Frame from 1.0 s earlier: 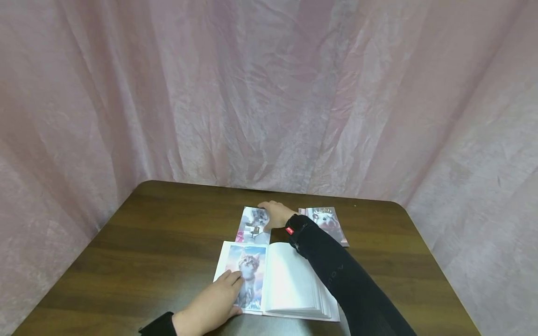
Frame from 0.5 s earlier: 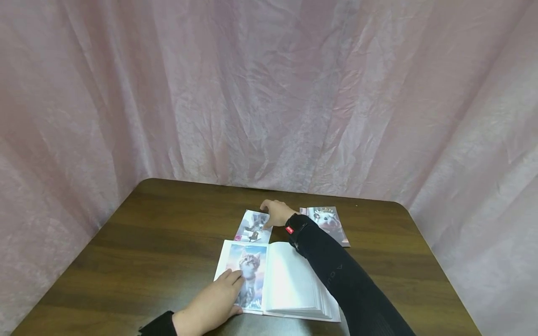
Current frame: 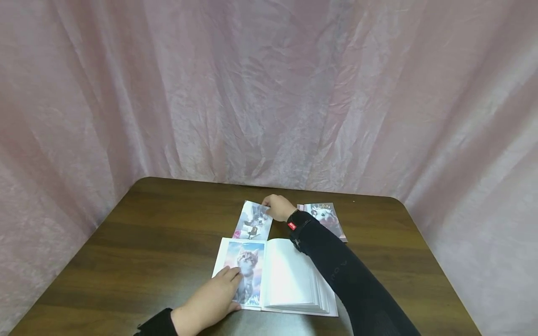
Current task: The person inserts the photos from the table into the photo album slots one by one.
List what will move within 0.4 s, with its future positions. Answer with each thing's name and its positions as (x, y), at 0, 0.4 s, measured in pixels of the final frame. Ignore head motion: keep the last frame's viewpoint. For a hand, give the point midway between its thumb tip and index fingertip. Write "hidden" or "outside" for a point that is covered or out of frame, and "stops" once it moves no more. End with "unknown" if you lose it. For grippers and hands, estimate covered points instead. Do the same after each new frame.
right hand: (261, 209) (271, 198)

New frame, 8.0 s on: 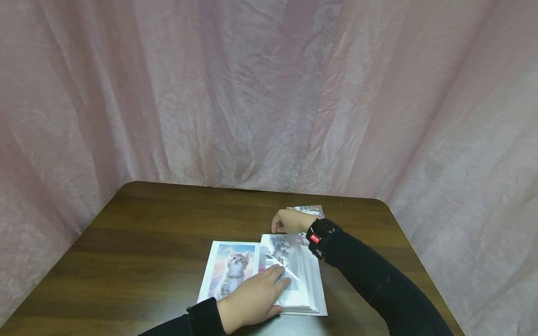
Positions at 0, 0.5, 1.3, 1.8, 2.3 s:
gray kitten photo with pink flowers: (279, 261) (279, 263) (279, 272) stops

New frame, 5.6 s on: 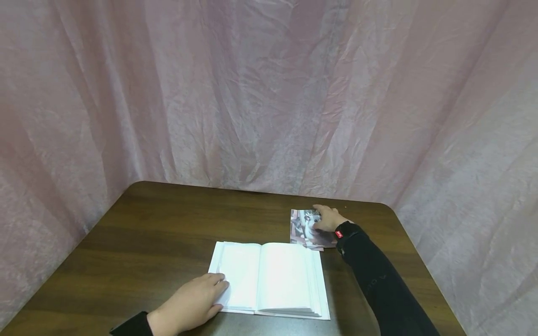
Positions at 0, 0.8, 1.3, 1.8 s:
left hand: (223, 296) (232, 296) stops
right hand: (310, 215) (312, 215) (319, 206) (323, 197)

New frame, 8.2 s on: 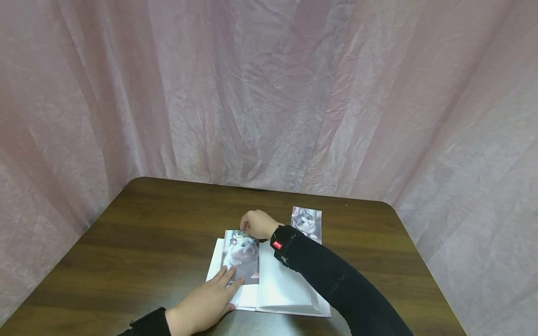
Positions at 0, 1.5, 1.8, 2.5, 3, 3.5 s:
crowned white kitten photo: (241, 257) (240, 271) stops
right hand: (244, 230) (240, 242) (244, 236) (288, 215) (302, 213) (305, 213)

